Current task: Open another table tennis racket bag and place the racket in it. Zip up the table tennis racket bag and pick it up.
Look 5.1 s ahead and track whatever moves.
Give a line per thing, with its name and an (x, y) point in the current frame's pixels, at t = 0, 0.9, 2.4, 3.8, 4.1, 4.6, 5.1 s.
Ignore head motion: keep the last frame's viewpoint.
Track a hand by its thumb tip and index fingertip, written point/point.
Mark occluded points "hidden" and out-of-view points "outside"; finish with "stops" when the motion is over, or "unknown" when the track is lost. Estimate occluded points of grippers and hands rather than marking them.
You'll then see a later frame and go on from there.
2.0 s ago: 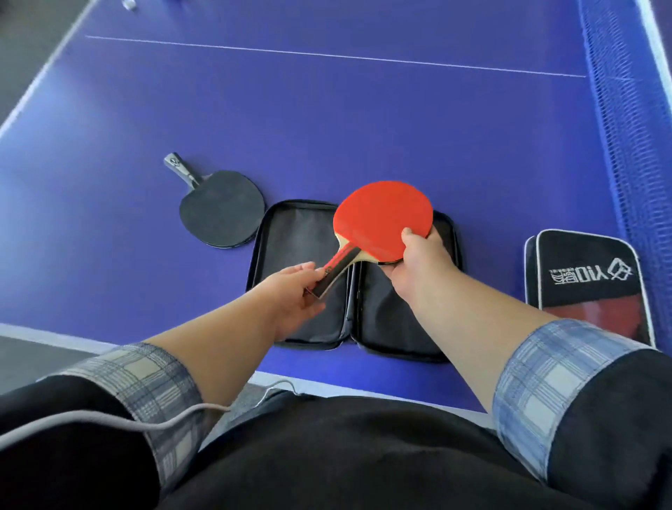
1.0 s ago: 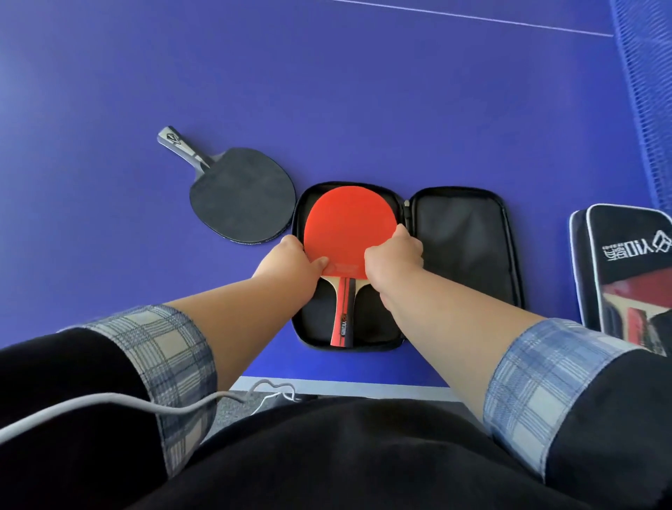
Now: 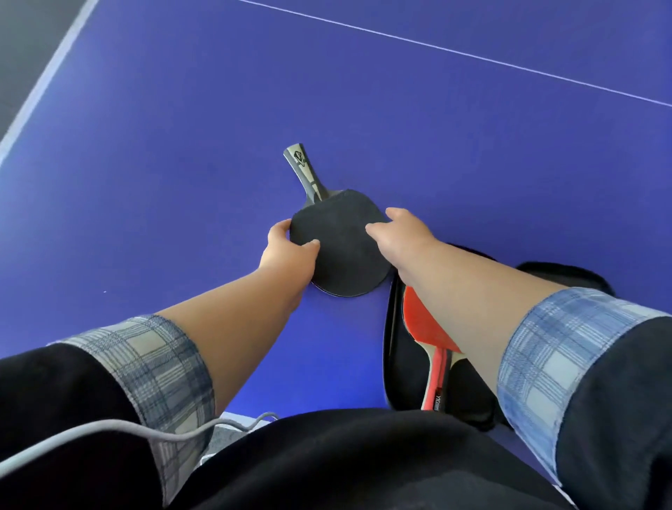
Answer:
black table tennis racket: (338, 236) (476, 355) (451, 312) (457, 316) (454, 313) hidden hidden
gray racket bag with white piping: (478, 352) (478, 352) (478, 352) (508, 340) (512, 341) (448, 326) (427, 323)
left hand: (311, 239)/(294, 222) (503, 310)/(522, 293) (420, 282)/(410, 259) (482, 312)/(465, 281) (461, 304)/(464, 282) (440, 260)/(431, 267) (402, 253)/(377, 223)
right hand: (375, 226)/(382, 210) (520, 342)/(528, 305) (472, 337)/(507, 319) (670, 373)/(605, 359) (641, 331)/(563, 329) (459, 339)/(484, 299) (421, 350)/(452, 293)

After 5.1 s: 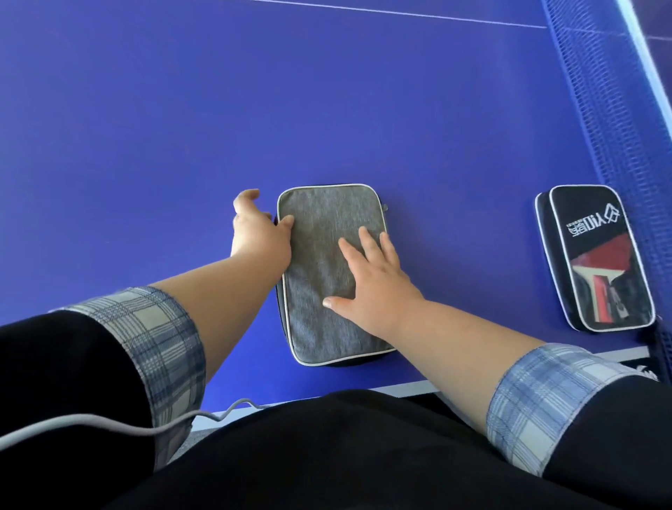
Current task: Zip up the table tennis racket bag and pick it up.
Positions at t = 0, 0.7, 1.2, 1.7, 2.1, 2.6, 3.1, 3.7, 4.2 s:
left hand: (285, 213)/(253, 191) (364, 235)/(346, 200) (360, 238)/(350, 205) (359, 238)/(351, 203) (332, 221)/(335, 208) (270, 198)/(290, 184) (247, 233)/(265, 229) (259, 321)/(278, 310) (259, 262)/(269, 259)
right hand: (324, 298)/(341, 238) (385, 209)/(388, 218) (351, 172)/(354, 180) (287, 176)/(291, 183) (318, 163)/(307, 149) (292, 239)/(309, 196) (294, 237)/(310, 193) (293, 235)/(309, 192) (301, 266)/(295, 221)

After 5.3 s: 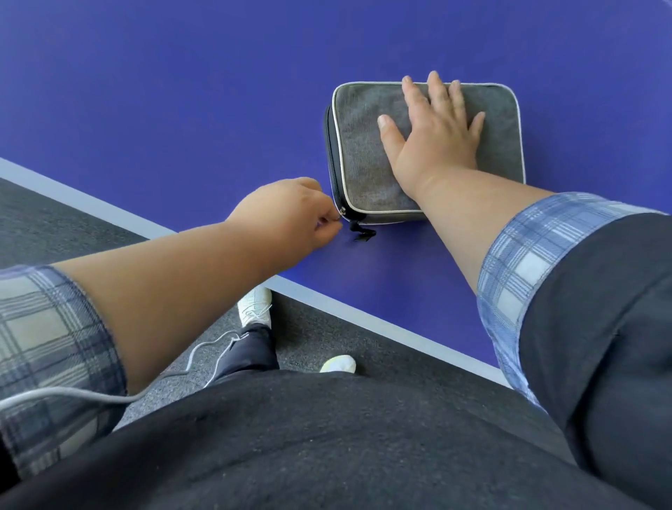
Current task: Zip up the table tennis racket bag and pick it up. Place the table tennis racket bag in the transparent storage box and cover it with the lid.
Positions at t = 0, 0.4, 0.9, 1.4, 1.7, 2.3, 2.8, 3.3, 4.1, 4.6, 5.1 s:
gray racket bag with white piping: (426, 151) (430, 154) (438, 157) (545, 189) outside outside outside outside outside outside outside
left hand: (335, 218)/(329, 225) (353, 230)/(340, 234) (408, 115)/(383, 98) (527, 140)/(478, 132) (662, 218)/(582, 194) outside/(648, 316) outside outside outside outside outside
right hand: (384, 118)/(408, 81) (381, 121)/(405, 87) (415, 208)/(427, 210) (547, 238)/(560, 223) outside outside outside outside/(662, 391) outside outside outside

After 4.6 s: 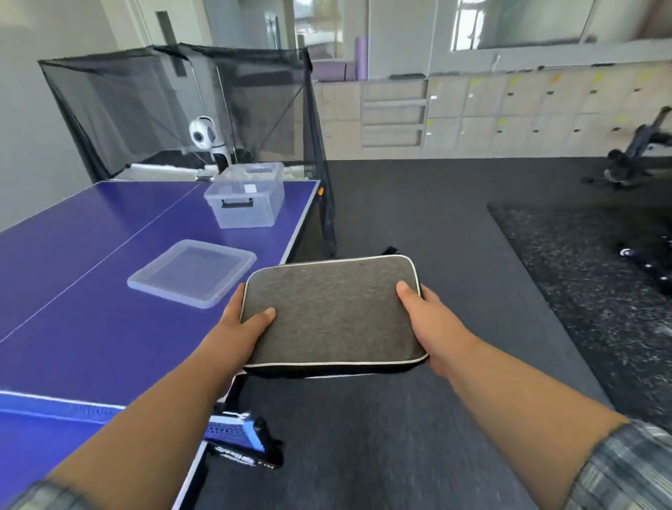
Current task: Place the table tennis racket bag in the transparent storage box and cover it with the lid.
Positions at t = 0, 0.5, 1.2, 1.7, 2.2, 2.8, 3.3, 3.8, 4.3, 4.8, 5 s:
gray racket bag with white piping: (333, 312) (409, 242) (349, 174) (320, 151) (266, 143) (247, 183) (253, 200) stops
black racket bag with logo and clear window: (334, 374) (413, 291) (353, 204) (330, 174) (298, 185) (265, 196) (274, 209) hidden hidden hidden hidden
left hand: (270, 306)/(251, 277) (366, 236)/(350, 216) (322, 169)/(306, 161) (300, 149)/(282, 147) (248, 146)/(230, 147) (234, 193)/(230, 199) (245, 209)/(240, 218) (246, 196)/(230, 199) (223, 213)/(208, 213) (218, 282)/(198, 290) (210, 286)/(187, 300)
right hand: (400, 281)/(396, 281) (459, 219)/(452, 230) (380, 160)/(380, 167) (337, 141)/(336, 147) (278, 133)/(277, 138) (245, 170)/(246, 179) (249, 189)/(250, 192) (247, 185)/(240, 181) (220, 186)/(209, 183) (239, 242)/(237, 246) (237, 249)/(236, 249)

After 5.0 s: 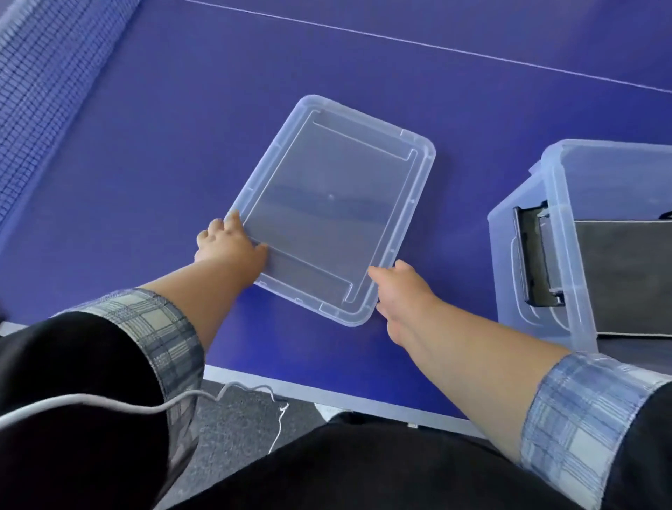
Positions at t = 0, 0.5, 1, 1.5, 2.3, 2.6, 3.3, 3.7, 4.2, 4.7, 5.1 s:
transparent storage box lid: (331, 207) (350, 168) (594, 138) outside outside outside outside outside outside outside outside
left hand: (264, 242)/(230, 211) (258, 220)/(247, 179) (541, 255)/(527, 215) outside outside outside outside outside outside outside outside
right hand: (372, 276)/(376, 273) (429, 219)/(438, 207) outside outside outside outside outside outside outside outside outside

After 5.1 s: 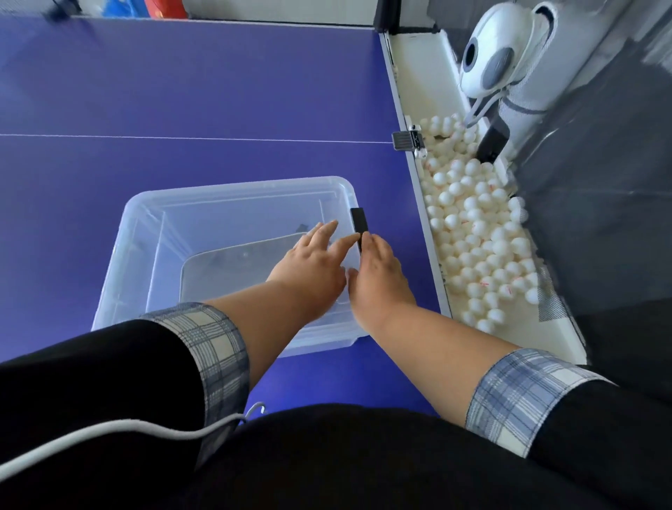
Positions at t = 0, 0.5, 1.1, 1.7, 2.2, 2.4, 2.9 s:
transparent storage box lid: (233, 268) (247, 263) (230, 263) (234, 266) (237, 265) (225, 265) (225, 265)
left hand: (344, 268)/(354, 232) (165, 286)/(172, 256) (92, 240)/(114, 259) (118, 272)/(120, 241) (121, 271)/(130, 249) (100, 246)/(90, 240) (138, 303)/(138, 261)
right hand: (352, 268)/(368, 230) (228, 261)/(229, 230) (149, 251)/(171, 222) (147, 249)/(170, 220) (152, 246)/(172, 218) (177, 238)/(195, 211) (300, 294)/(333, 258)

